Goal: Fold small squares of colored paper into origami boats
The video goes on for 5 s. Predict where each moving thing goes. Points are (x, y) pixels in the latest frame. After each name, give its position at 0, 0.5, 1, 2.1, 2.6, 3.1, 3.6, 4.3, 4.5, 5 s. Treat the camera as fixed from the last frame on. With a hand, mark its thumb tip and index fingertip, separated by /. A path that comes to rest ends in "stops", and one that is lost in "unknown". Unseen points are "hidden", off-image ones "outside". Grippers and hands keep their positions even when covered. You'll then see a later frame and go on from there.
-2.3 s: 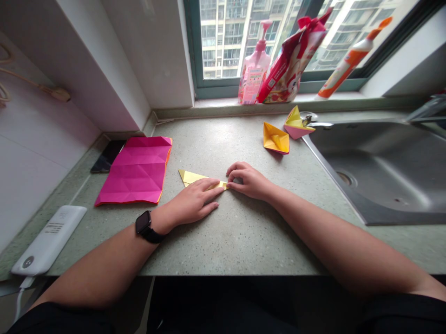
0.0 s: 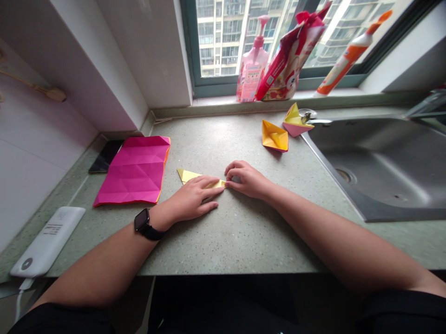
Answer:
left hand: (218, 204)/(226, 191) (216, 202)/(223, 193) (217, 201)/(225, 192) (217, 202)/(224, 191) (220, 202)/(226, 189) (225, 202)/(228, 187) (229, 201)/(231, 185) (219, 203)/(227, 193) (222, 203)/(227, 190) (214, 201)/(216, 198)
right hand: (225, 184)/(228, 186) (225, 184)/(227, 186) (224, 184)/(227, 186) (226, 183)/(229, 185) (227, 183)/(229, 185) (227, 178)/(230, 182) (227, 175)/(229, 180) (227, 182)/(225, 182) stops

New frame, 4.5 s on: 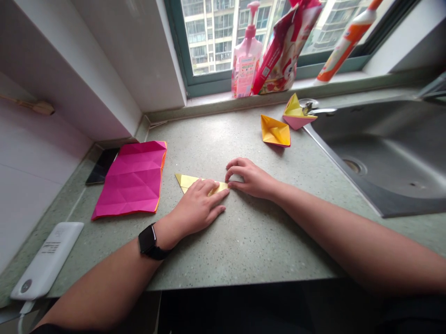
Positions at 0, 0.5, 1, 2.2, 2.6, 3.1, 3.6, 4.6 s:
pale yellow folded paper: (198, 186) (199, 185) (199, 184) (199, 184) (200, 185) (200, 185) (200, 185) (218, 198)
left hand: (224, 207)/(228, 193) (216, 205)/(218, 202) (214, 202)/(216, 203) (217, 210)/(225, 196) (216, 208)/(219, 203) (216, 206)/(217, 203) (213, 204)/(216, 199) (222, 215)/(217, 184)
right hand: (228, 185)/(226, 184) (228, 185)/(226, 184) (219, 191)/(216, 175) (229, 186)/(224, 163) (228, 186)/(222, 166) (217, 193)/(212, 169) (228, 187)/(223, 164) (230, 167)/(222, 169)

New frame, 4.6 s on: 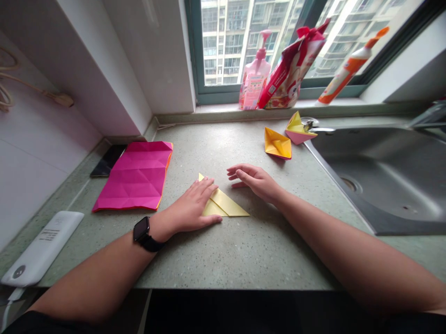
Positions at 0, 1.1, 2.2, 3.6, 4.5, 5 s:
pale yellow folded paper: (219, 202) (222, 195) (224, 169) (223, 182) (218, 173) (217, 172)
left hand: (221, 219)/(219, 189) (217, 201)/(219, 186) (213, 191)/(214, 176) (218, 195)/(214, 168) (209, 183)/(206, 171) (205, 183)/(203, 169)
right hand: (234, 172)/(225, 174) (226, 194)/(221, 171) (234, 182)/(225, 180) (225, 194)/(217, 178) (229, 183)/(234, 155) (228, 183)/(232, 156)

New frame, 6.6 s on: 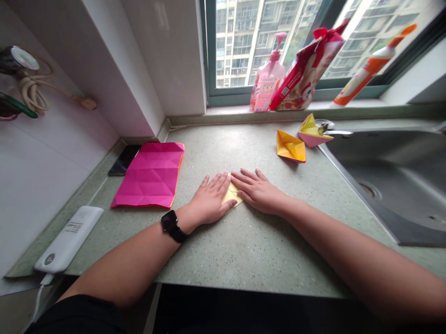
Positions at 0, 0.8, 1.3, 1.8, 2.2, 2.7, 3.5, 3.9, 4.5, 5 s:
left hand: (236, 202)/(233, 178) (223, 181)/(222, 161) (240, 210)/(233, 179) (219, 204)/(235, 195) (228, 207)/(232, 200) (228, 203)/(230, 199) (225, 196)/(229, 198) (224, 194)/(224, 198) (218, 191)/(222, 180) (220, 197)/(234, 192)
right hand: (236, 194)/(226, 178) (235, 193)/(227, 178) (235, 196)/(228, 178) (239, 192)/(229, 183) (239, 192)/(231, 186) (246, 193)/(232, 187) (239, 197)/(235, 200) (240, 191)/(241, 196) (242, 188)/(240, 183) (239, 192)/(233, 189)

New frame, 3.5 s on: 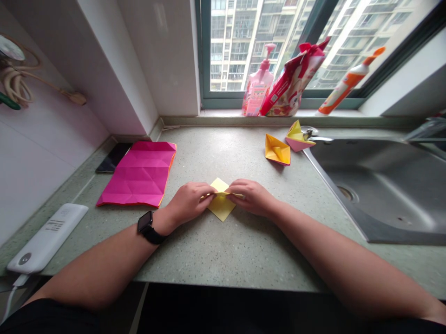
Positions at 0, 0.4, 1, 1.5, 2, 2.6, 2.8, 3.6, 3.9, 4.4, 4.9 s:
left hand: (213, 196)/(217, 197) (212, 193)/(213, 197) (207, 191)/(212, 180) (209, 197)/(223, 192) (213, 199)/(224, 200) (218, 206)/(222, 201) (218, 207)/(222, 201) (218, 204)/(219, 203) (211, 200)/(211, 203) (202, 200)/(198, 206) (217, 210)/(224, 195)
right hand: (227, 197)/(224, 199) (228, 191)/(230, 196) (231, 189)/(229, 183) (228, 192)/(222, 190) (227, 193)/(222, 196) (229, 197)/(227, 200) (241, 196)/(240, 200) (227, 203)/(217, 199) stops

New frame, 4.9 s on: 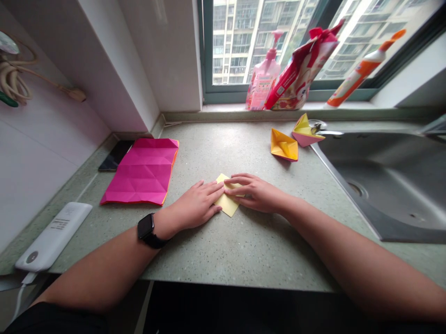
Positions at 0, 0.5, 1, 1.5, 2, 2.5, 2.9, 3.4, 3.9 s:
pale yellow folded paper: (226, 196) (226, 194) (226, 194) (229, 194) (229, 195) (229, 193) (226, 182) (229, 191) (224, 190)
left hand: (222, 208)/(229, 192) (215, 199)/(215, 201) (209, 195)/(205, 201) (221, 211)/(225, 204) (222, 211)/(224, 204) (222, 213)/(228, 193) (213, 181)/(214, 181) (217, 188)/(216, 171) (221, 204)/(228, 195)
right hand: (232, 199)/(221, 196) (235, 195)/(233, 197) (245, 192)/(246, 196) (240, 183)/(238, 189) (239, 180)/(235, 181) (241, 187)/(236, 177) (242, 174)/(237, 175) (235, 188)/(239, 188) (235, 197)/(234, 191)

